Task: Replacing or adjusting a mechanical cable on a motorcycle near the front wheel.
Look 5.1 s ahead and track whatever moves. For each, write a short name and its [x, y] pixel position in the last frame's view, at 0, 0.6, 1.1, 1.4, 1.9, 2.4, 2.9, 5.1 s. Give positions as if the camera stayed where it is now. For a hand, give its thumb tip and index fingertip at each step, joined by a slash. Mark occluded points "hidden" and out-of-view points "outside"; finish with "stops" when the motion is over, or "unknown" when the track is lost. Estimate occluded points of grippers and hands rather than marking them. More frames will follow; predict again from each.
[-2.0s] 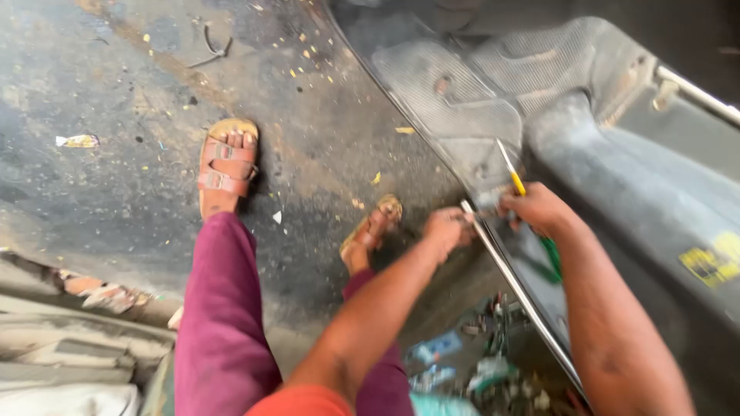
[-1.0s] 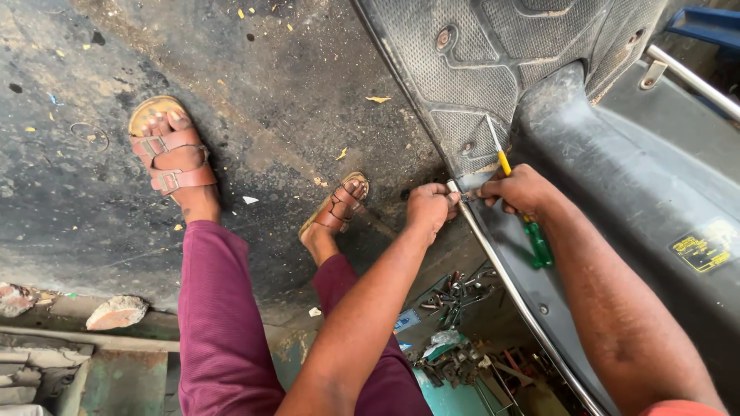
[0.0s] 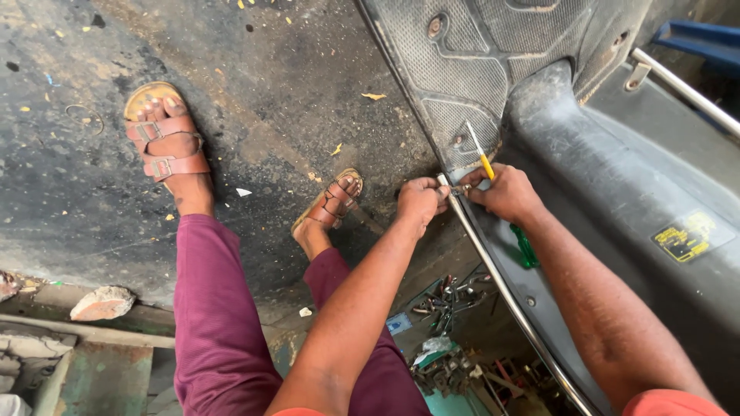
green and yellow screwdriver: [501, 196] [502, 201] [508, 198] [466, 142] [191, 50] [188, 24] [459, 110] hidden
left hand: [446, 186]/[447, 188] [447, 184]/[448, 186] [446, 185]/[444, 184] [448, 191]/[441, 171] [441, 182]/[436, 160] [433, 180]/[430, 162] [442, 186]/[448, 172] [444, 188]/[455, 177]
right hand: [468, 196]/[467, 183] [468, 189]/[475, 181] [504, 216]/[501, 179] [601, 204]/[564, 145] [325, 150]/[315, 122] [157, 9]/outside [496, 84]/[537, 10] unknown

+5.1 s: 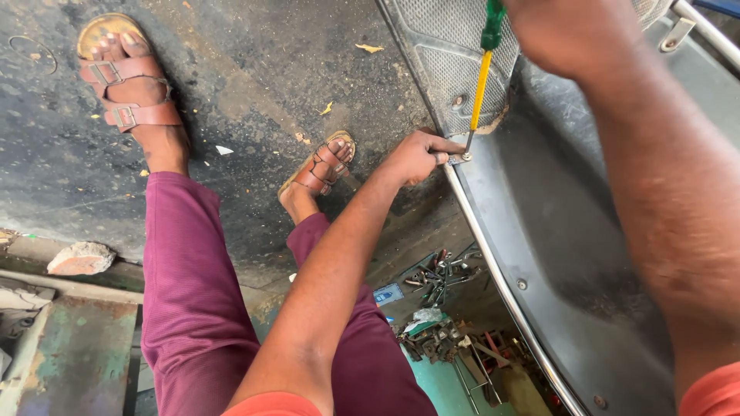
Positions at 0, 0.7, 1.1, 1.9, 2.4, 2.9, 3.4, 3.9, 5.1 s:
green and yellow screwdriver: hidden [491, 56] [495, 61] [531, 59] [516, 92] [521, 91] [530, 74] [564, 84] [549, 65]
left hand: [448, 158]/[463, 146] [447, 158]/[459, 140] [449, 156]/[463, 145] [447, 157]/[459, 142] [443, 152]/[443, 153] [460, 191]/[457, 171] [494, 118]/[481, 81] [524, 106]/[530, 98] [512, 109]/[514, 100]

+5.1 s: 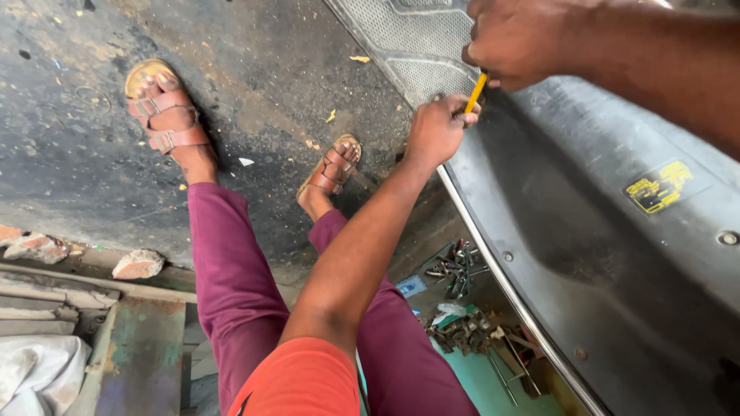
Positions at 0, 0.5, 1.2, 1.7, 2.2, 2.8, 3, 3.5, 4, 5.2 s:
green and yellow screwdriver: [481, 83] [494, 74] [495, 81] [466, 92] [471, 82] [488, 86] [494, 92] [502, 77] [522, 113] [508, 111]
left hand: [474, 114]/[476, 106] [489, 84]/[496, 74] [488, 91]/[496, 90] [468, 96]/[468, 84] [422, 129]/[414, 122] [446, 166]/[432, 154] [449, 168]/[436, 158] [446, 166]/[440, 168] [444, 168]/[437, 169] [444, 166]/[435, 159]
right hand: [500, 82]/[497, 59] [505, 79]/[499, 59] [497, 83]/[514, 61] [484, 76]/[466, 70] [503, 74]/[489, 62] [494, 80]/[506, 71] [522, 85]/[505, 73] [533, 79]/[517, 64] [551, 118]/[549, 100] [536, 109]/[529, 95]

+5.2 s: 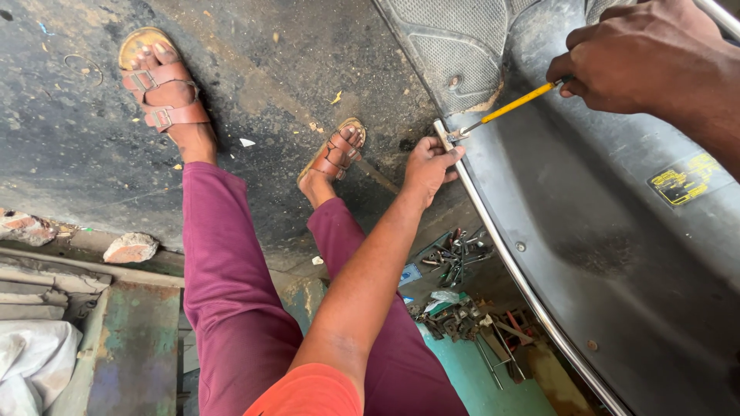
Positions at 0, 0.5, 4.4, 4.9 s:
green and yellow screwdriver: [539, 91] [536, 87] [499, 54] [506, 53]
left hand: [461, 150]/[450, 143] [459, 149]/[450, 142] [517, 28]/[505, 11] [522, 33]/[508, 23]
right hand: [570, 90]/[562, 75] [567, 88]/[558, 77] outside outside

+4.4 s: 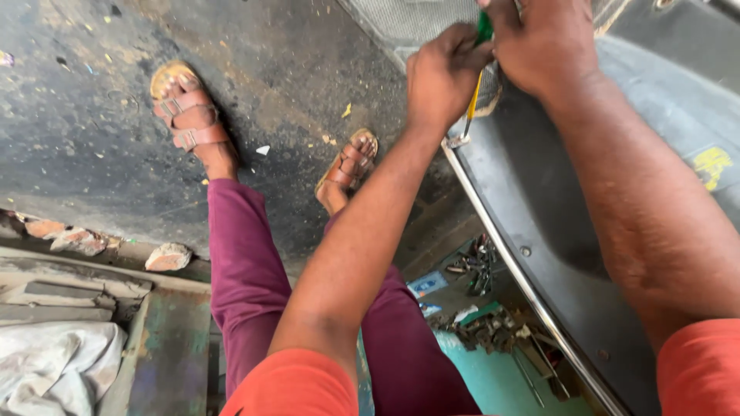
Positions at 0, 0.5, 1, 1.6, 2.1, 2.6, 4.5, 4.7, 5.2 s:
green and yellow screwdriver: [479, 67] [484, 67] [483, 69] [497, 66] [485, 82] [486, 76] outside outside outside
brown scooter with black seat: [584, 75] [584, 75] [584, 75] [584, 75] [584, 75] [584, 75] [584, 75] [584, 75] outside
left hand: [494, 42]/[481, 26] [500, 46]/[487, 37] [487, 49]/[487, 42] [505, 53]/[505, 39] [430, 100]/[426, 107] [461, 187]/[455, 188] unknown
right hand: outside outside [504, 4]/[510, 1] outside/[514, 11] outside/[497, 11] [517, 3]/[497, 38] outside outside outside

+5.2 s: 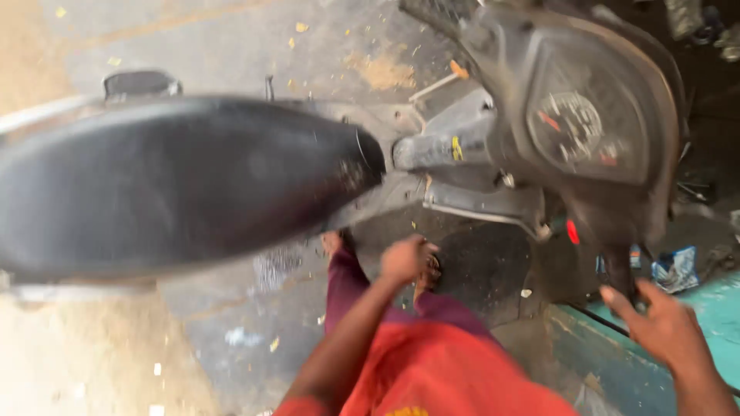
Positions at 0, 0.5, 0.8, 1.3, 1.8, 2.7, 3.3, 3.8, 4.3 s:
green and yellow screwdriver: [519, 300] [462, 295] [480, 307] [482, 313] [478, 314] [579, 323] [632, 328] [666, 302] outside
brown scooter with black seat: [382, 156] [384, 160] [385, 156] [382, 151] [372, 149] [359, 104] hidden hidden [380, 148]
left hand: [433, 248]/[423, 245] [513, 238]/[512, 221] [515, 236]/[517, 224] [474, 62]/[485, 14] [511, 35]/[524, 19] [420, 234]/[406, 249] unknown
right hand: [602, 297]/[626, 292] [453, 283]/[458, 292] [473, 292]/[476, 301] [469, 293]/[473, 303] [470, 294]/[474, 305] [536, 415]/outside [630, 324]/[630, 319] [665, 299]/[662, 298] outside

